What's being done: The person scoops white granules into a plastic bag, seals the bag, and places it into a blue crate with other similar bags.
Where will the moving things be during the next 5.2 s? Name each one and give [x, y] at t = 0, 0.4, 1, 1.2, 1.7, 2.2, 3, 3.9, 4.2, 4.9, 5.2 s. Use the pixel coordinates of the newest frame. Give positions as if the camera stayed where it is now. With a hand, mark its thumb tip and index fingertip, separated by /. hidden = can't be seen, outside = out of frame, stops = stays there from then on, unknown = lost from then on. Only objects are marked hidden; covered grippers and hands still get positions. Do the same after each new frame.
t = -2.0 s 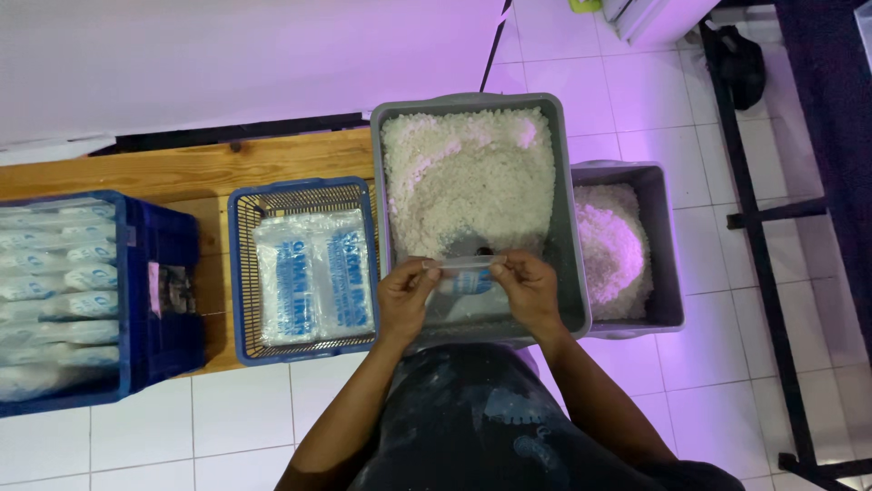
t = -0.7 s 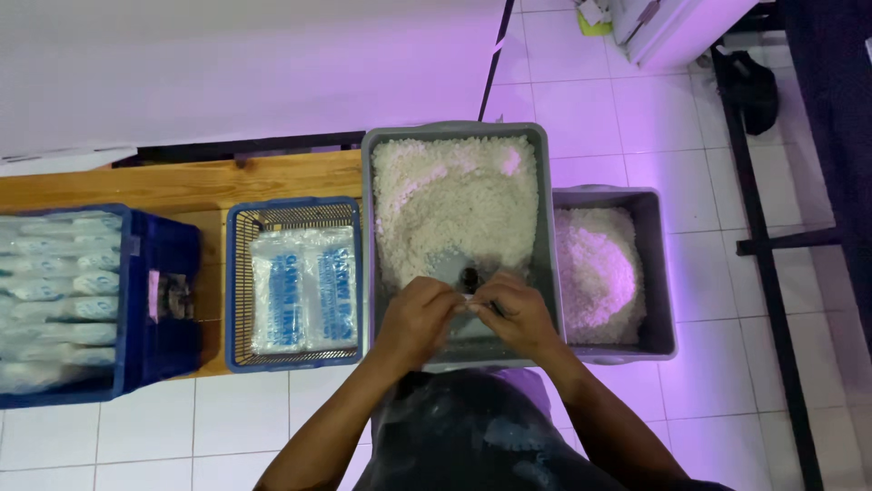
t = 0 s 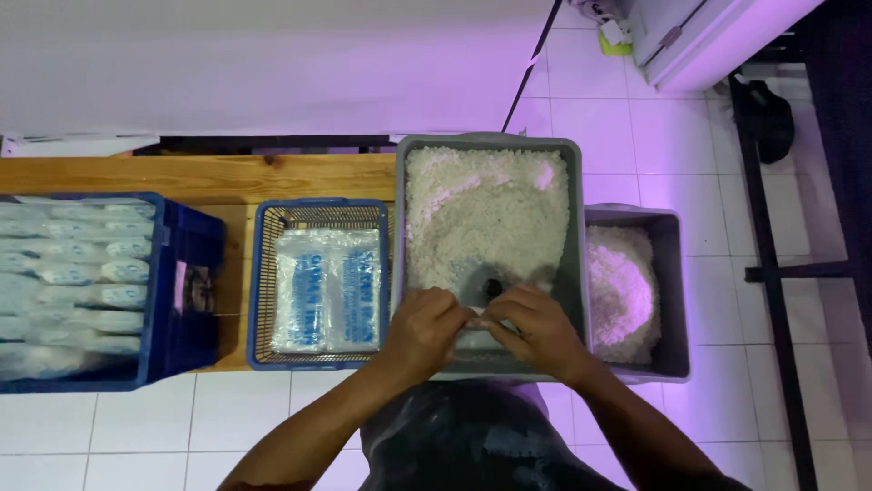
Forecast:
filled clear zip bag with blue print: [476, 322] [369, 313] [255, 327] [228, 331] [66, 359] outside outside outside outside outside [15, 340]
left hand: [462, 309]/[469, 321] [345, 302]/[345, 311] [246, 318]/[247, 327] [218, 323]/[216, 335] [26, 349]/[35, 348] outside outside outside outside [8, 337]/[10, 315] [25, 325]/[26, 322]
right hand: [484, 318]/[480, 319] [394, 315]/[393, 311] [266, 317]/[268, 328] [240, 318]/[242, 332] [117, 334]/[115, 346] outside outside outside outside [14, 322]/[7, 314] [33, 324]/[28, 323]

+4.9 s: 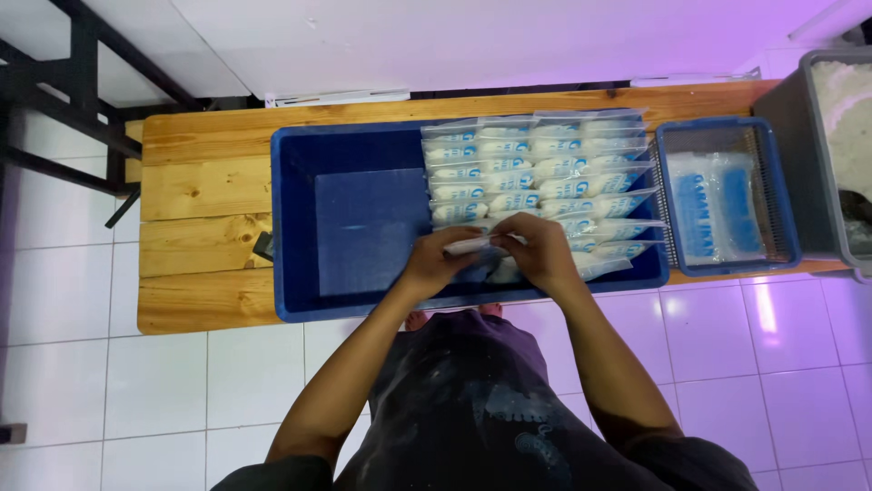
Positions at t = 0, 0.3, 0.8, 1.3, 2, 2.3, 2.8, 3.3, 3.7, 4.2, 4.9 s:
clear zip bag with blue print: [738, 206] [738, 206] [738, 206] [738, 206] [738, 206] [738, 206] [738, 206] [738, 206] [747, 193] [795, 187] outside
left hand: [477, 255]/[482, 232] [469, 248]/[476, 243] [465, 242]/[468, 231] [566, 243]/[570, 245] [715, 238]/[718, 239] [702, 265]/[701, 266] [725, 262]/[729, 258] [707, 250]/[695, 238] [713, 233]/[696, 219] [787, 189]/[741, 149] outside
right hand: [492, 238]/[493, 229] [484, 244]/[484, 243] [490, 240]/[491, 234] [579, 221]/[580, 228] [685, 239]/[682, 243] [675, 246]/[676, 242] [681, 249]/[683, 242] [703, 235]/[698, 217] [733, 214]/[732, 201] [782, 232]/[781, 224] outside

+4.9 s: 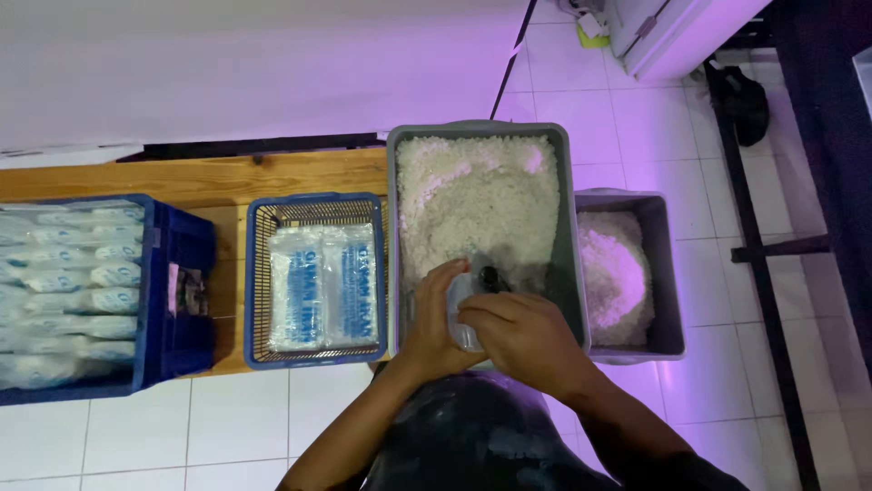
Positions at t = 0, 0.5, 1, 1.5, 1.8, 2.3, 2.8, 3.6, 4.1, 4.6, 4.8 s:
clear zip bag with blue print: [465, 308] [457, 304] [445, 318] [414, 297] [412, 300] [415, 304] [424, 304] [433, 300] [430, 302] [443, 306] [437, 308]
small black scoop: [492, 280] [492, 280] [492, 280] [492, 280] [504, 283] [464, 289] [465, 258] [460, 288] [452, 290] [503, 269] [479, 264]
left hand: [501, 345]/[462, 265] [482, 338]/[450, 263] [473, 360]/[460, 278] [433, 313]/[420, 266] [433, 315]/[417, 273] [435, 318]/[422, 281] [445, 319]/[427, 283] [453, 317]/[434, 281] [449, 314]/[430, 282] [459, 334]/[443, 278] [456, 329]/[436, 281]
right hand: [471, 320]/[463, 313] [458, 303]/[451, 301] [447, 354]/[459, 347] [517, 284]/[515, 280] [519, 303]/[526, 307] [478, 315]/[481, 303] [479, 276]/[481, 271] [482, 290]/[495, 281] [479, 297]/[489, 284] [514, 282]/[523, 282] [491, 283]/[502, 283]

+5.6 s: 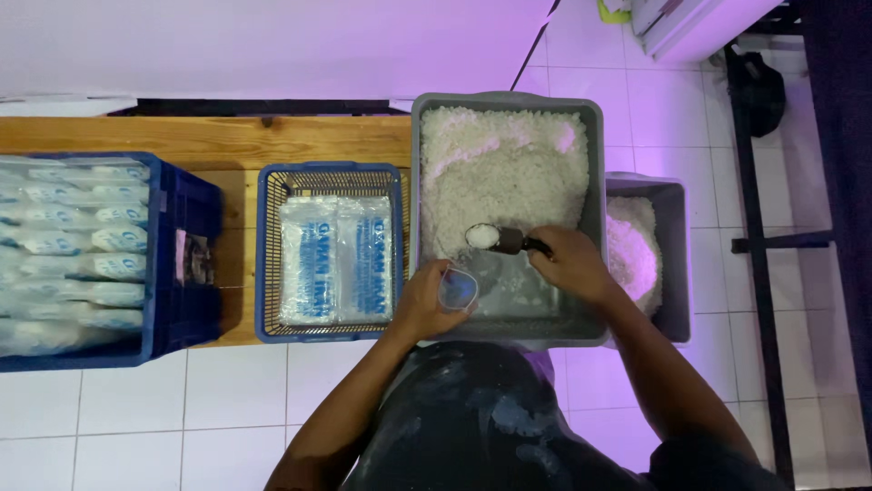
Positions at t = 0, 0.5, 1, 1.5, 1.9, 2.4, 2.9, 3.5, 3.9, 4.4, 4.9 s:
small black scoop: [504, 240] [466, 286] [522, 237] [467, 226] [493, 225] [486, 274] [507, 250] [461, 244] [478, 237] [497, 275] [485, 278]
right hand: [530, 252]/[528, 243] [489, 286]/[492, 282] [544, 259]/[556, 257] [474, 240]/[485, 241] [517, 239]/[517, 233] [509, 290]/[521, 269] [536, 270]/[547, 254] [467, 275]/[471, 263] [496, 258]/[502, 250] [522, 282]/[539, 275] [510, 289]/[526, 278]

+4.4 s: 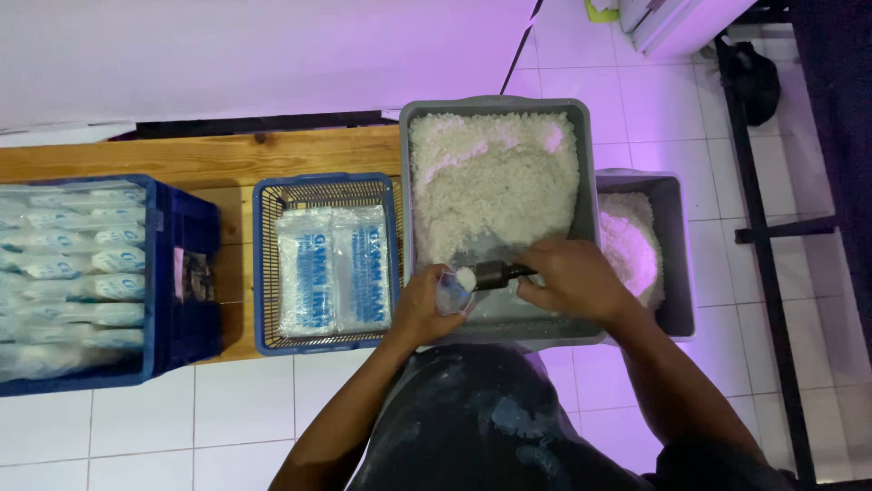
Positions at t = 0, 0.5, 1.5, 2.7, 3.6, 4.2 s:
small black scoop: [489, 276] [478, 279] [482, 230] [500, 249] [457, 245] [489, 277]
right hand: [514, 281]/[530, 274] [503, 289]/[518, 277] [496, 249]/[503, 246] [522, 267]/[540, 256] [467, 260]/[475, 264] [516, 285]/[535, 278]

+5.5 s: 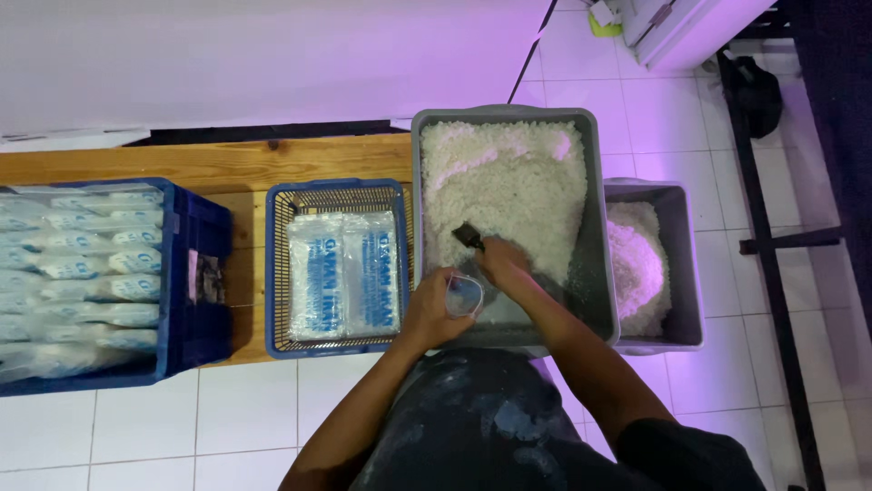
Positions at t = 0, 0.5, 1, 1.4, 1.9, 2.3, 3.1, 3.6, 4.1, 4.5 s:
small black scoop: [469, 237] [501, 244] [482, 292] [511, 265] [475, 259] [455, 256] [498, 288] [490, 282] [497, 264] [466, 242]
right hand: [472, 254]/[483, 256] [524, 257]/[523, 251] [505, 297]/[525, 297] [535, 285]/[555, 277] [476, 295]/[481, 298] [470, 280]/[479, 284] [520, 296]/[547, 290] [518, 303]/[534, 286] [507, 275]/[523, 287] [473, 257]/[485, 260]

